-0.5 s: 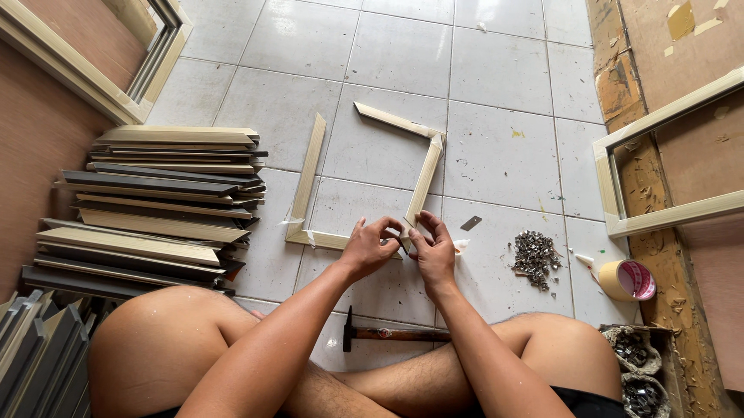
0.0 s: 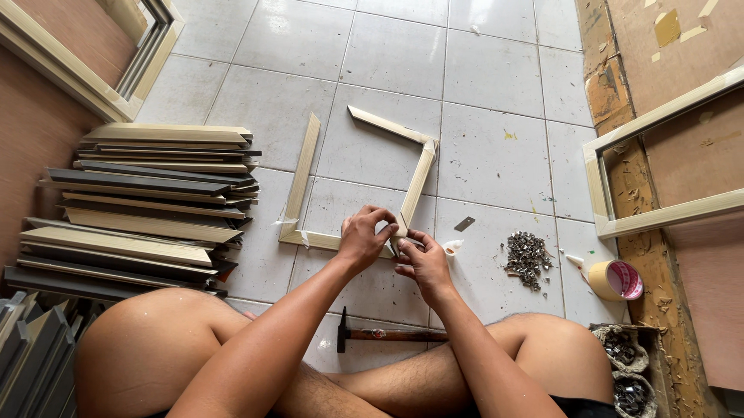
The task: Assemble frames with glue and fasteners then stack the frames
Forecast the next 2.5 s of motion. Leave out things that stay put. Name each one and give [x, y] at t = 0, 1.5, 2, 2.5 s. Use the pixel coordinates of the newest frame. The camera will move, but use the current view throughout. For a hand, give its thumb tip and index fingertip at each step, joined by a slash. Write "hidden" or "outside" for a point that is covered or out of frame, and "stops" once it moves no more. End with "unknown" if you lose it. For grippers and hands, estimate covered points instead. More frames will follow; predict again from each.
small light wooden frame with taped corners: [416, 188] [398, 184] stops
left hand: [397, 224]/[397, 224] [383, 259]/[384, 244] stops
right hand: [400, 240]/[406, 232] [397, 243]/[400, 251] stops

